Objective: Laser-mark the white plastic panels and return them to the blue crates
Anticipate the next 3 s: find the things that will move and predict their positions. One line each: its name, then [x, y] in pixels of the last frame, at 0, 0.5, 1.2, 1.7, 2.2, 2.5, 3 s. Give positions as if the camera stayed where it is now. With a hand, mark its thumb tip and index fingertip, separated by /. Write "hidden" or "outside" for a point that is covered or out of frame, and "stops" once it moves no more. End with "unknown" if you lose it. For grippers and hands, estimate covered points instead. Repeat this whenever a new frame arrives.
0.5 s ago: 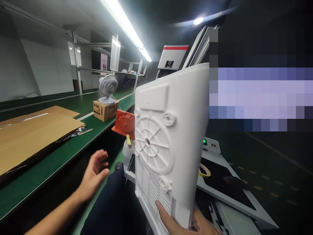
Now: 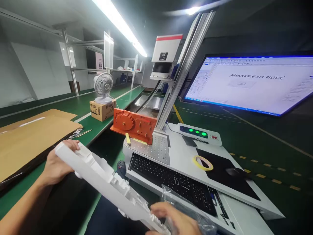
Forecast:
white plastic vented panel: [113, 188] [131, 158] [141, 130] [142, 130] [142, 129] [139, 129] [138, 128]
clear plastic bag: hidden hidden [165, 163] [165, 159] [166, 159] [168, 170] [168, 171]
left hand: [78, 163]/[72, 153] [90, 142]/[82, 135] [115, 120]/[109, 117] [117, 120]/[111, 117] [118, 120]/[112, 117] [117, 120]/[112, 117] [131, 113]/[131, 112]

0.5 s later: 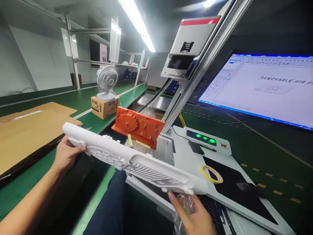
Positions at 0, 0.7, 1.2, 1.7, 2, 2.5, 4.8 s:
white plastic vented panel: [133, 163] [144, 132] [145, 131] [145, 131] [142, 130] [140, 129] [137, 126]
clear plastic bag: hidden [171, 174] [170, 168] [171, 167] [173, 181] [173, 182] hidden
left hand: [87, 146]/[79, 137] [117, 120]/[111, 115] [119, 120]/[113, 115] [120, 119]/[114, 116] [119, 120]/[114, 115] [136, 113]/[135, 112] [129, 136]/[129, 128]

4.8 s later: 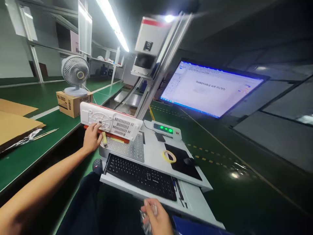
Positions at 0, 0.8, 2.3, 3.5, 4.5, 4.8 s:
left hand: [101, 133]/[102, 125] [94, 177]/[93, 179] stops

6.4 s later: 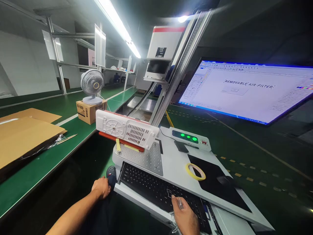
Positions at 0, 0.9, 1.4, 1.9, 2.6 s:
clear plastic bag: [176, 223] [178, 223] [190, 213] [156, 178] [153, 175]
right hand: [173, 195]/[173, 204] [175, 196]/[175, 204] [182, 173]/[184, 179] [149, 139]/[156, 141] [149, 138]/[151, 141]

